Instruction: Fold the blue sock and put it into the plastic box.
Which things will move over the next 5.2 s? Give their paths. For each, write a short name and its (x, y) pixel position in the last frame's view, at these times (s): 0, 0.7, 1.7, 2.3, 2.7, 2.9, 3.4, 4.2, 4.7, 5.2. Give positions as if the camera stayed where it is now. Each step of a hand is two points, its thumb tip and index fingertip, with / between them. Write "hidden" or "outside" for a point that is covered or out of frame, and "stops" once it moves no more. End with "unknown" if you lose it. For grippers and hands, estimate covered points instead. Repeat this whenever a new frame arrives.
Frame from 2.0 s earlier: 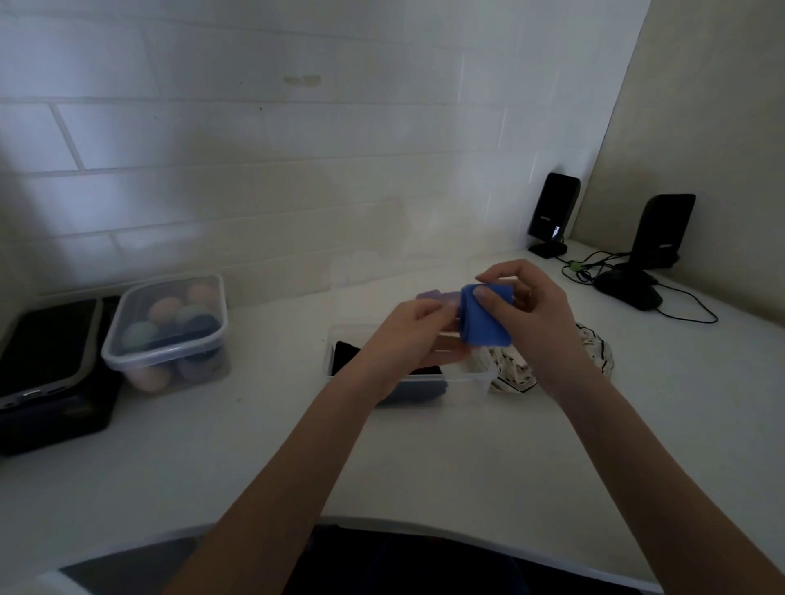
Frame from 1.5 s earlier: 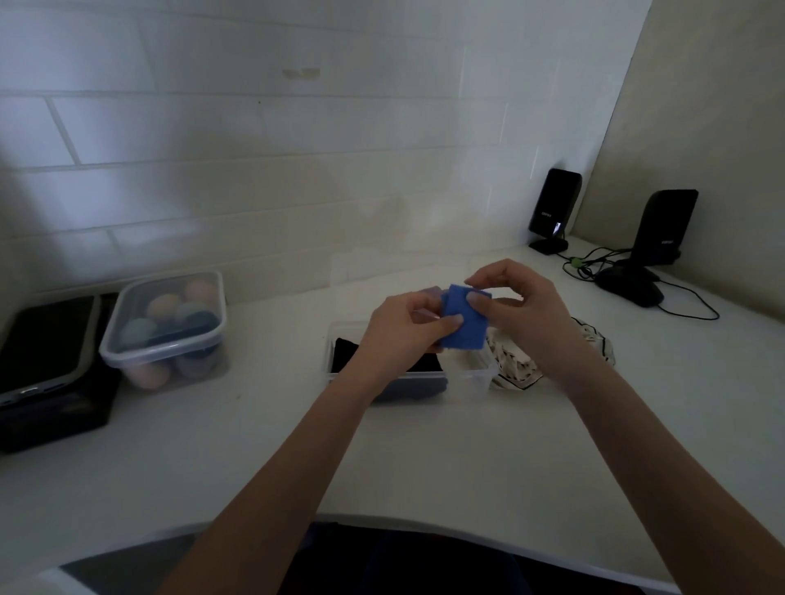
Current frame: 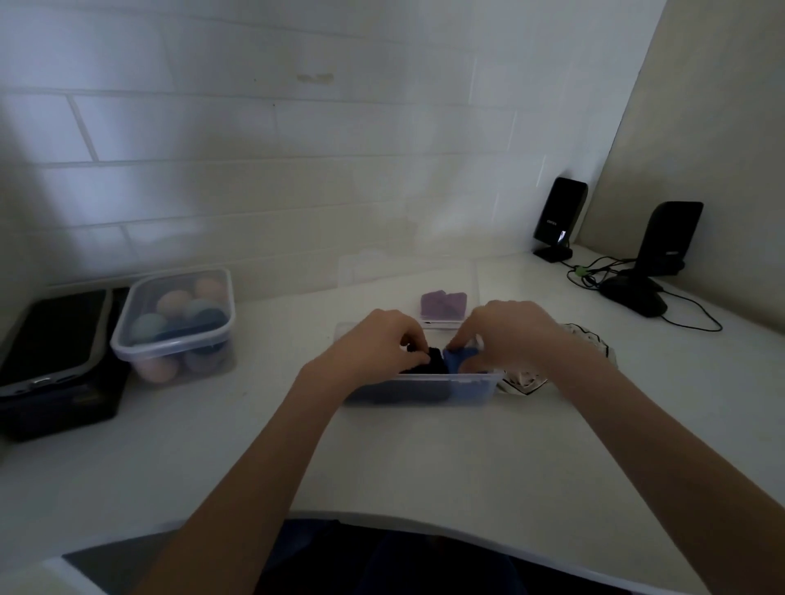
blue sock: (465, 368) (460, 368) (465, 368) (469, 371) (472, 373) (468, 375) (468, 366) (460, 370) (469, 384) (455, 369)
left hand: (425, 351)/(426, 349) (428, 361)/(440, 352) (431, 356)/(441, 350) (441, 360)/(445, 352) (435, 366)/(440, 357) (431, 367)/(435, 358) (433, 345)/(438, 343) (424, 365)/(428, 344) (429, 365)/(440, 362) (413, 334)/(417, 333)
right hand: (450, 362)/(442, 351) (445, 364)/(436, 345) (452, 370)/(450, 383) (460, 367)/(453, 384) (446, 356)/(437, 359) (448, 372)/(472, 383) (473, 348)/(459, 348) (458, 372)/(444, 350) (443, 348)/(440, 351) (468, 325)/(449, 334)

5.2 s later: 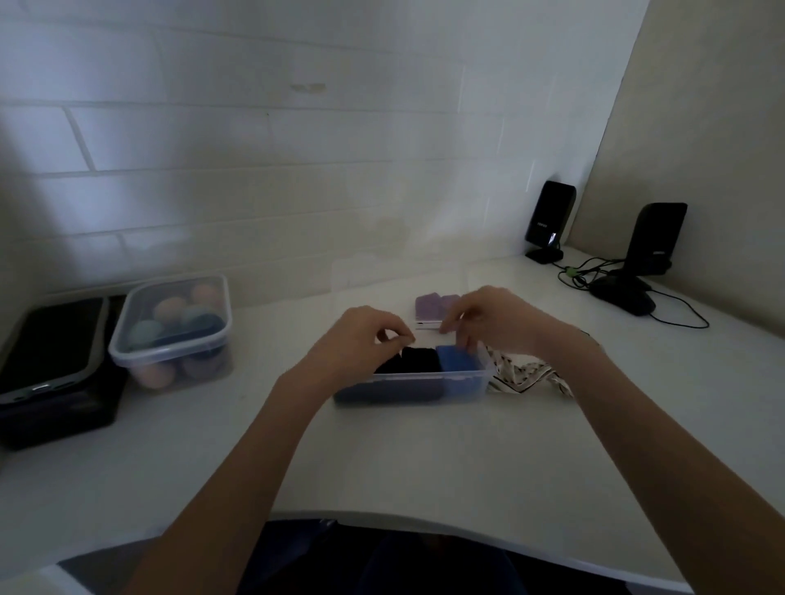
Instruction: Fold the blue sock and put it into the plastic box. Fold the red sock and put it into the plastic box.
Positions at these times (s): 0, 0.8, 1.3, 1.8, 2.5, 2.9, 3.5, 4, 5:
red scrunchie-like sock: (437, 307) (449, 298) (437, 297) (378, 304) (385, 302) (374, 309) (366, 349) (365, 359) (366, 357)
left hand: (408, 335)/(412, 334) (357, 319)/(362, 319) (405, 304)/(397, 277) (353, 268)/(360, 271) (383, 314)/(384, 284) (373, 315)/(385, 284) (353, 357)/(371, 329) (356, 357)/(352, 335) (349, 340)/(359, 328)
right hand: (461, 326)/(443, 334) (460, 300)/(462, 301) (438, 269)/(438, 267) (391, 300)/(389, 299) (393, 292)/(388, 288) (381, 295)/(390, 281) (378, 356)/(362, 335) (363, 374)/(363, 355) (382, 348)/(372, 328)

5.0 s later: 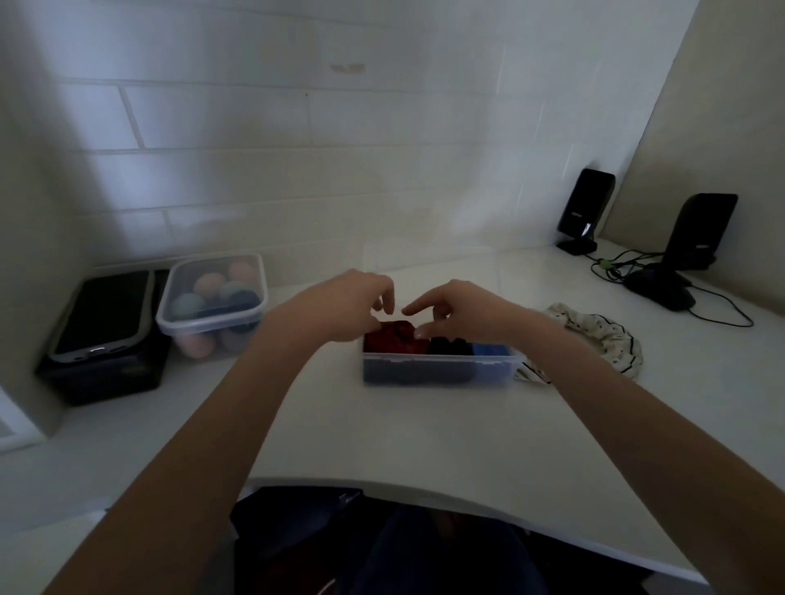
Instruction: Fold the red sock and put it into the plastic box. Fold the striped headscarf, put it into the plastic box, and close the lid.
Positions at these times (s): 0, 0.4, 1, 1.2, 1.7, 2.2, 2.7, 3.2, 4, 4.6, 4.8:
striped cream headscarf: (580, 343) (580, 343) (599, 337) (590, 314) (586, 305) (514, 293) (463, 281) (465, 327) (464, 351) (477, 347) (473, 353)
left hand: (380, 320)/(389, 309) (383, 314)/(415, 333) (517, 327)/(537, 297) (572, 319)/(568, 298) (531, 210)/(557, 214) (519, 281)/(516, 278) (440, 295)/(452, 266) (431, 331)/(450, 306) (444, 357)/(442, 331) (449, 347)/(478, 375) (452, 347)/(467, 343)
right hand: (411, 330)/(402, 311) (507, 302)/(494, 298) (552, 343)/(548, 343) (592, 288)/(593, 293) (598, 321)/(610, 344) (535, 273)/(527, 263) (501, 273)/(499, 240) (498, 331)/(472, 308) (501, 340)/(483, 334) (493, 344)/(470, 319) (502, 359)/(474, 334)

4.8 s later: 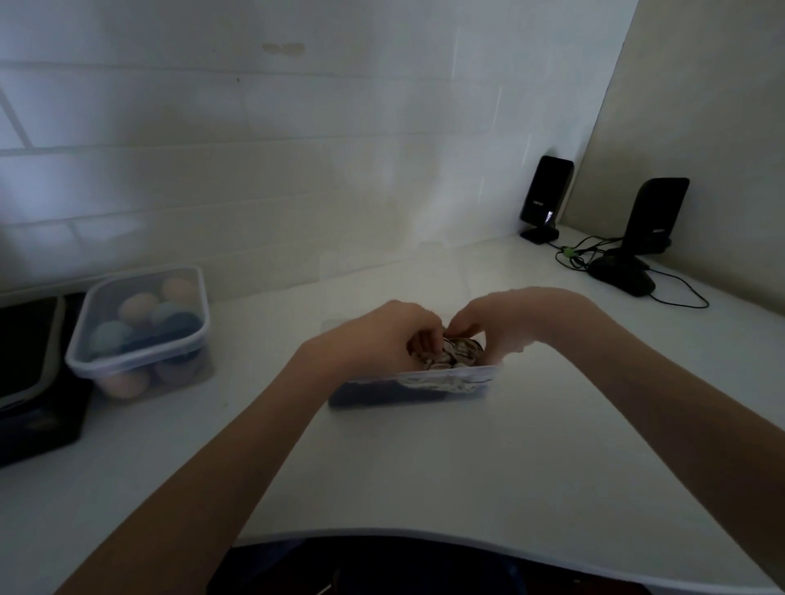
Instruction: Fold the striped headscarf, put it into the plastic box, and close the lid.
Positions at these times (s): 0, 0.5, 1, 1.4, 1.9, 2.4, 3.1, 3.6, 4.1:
striped cream headscarf: (446, 362) (444, 364) (445, 365) (443, 365) (440, 359) (433, 359) (439, 353) stops
left hand: (424, 359)/(440, 352) (431, 365)/(436, 339) (417, 372)/(421, 327) (415, 364)/(418, 334) (381, 333)/(407, 350) (380, 344)/(403, 368) (301, 289)/(332, 287) (348, 335)/(350, 318) (345, 329)/(353, 316)
right hand: (478, 367)/(446, 340) (471, 375)/(434, 337) (470, 359)/(438, 340) (474, 362)/(433, 339) (478, 305)/(453, 332) (457, 361)/(442, 379) (509, 280)/(468, 287) (466, 331)/(457, 321) (470, 318)/(457, 313)

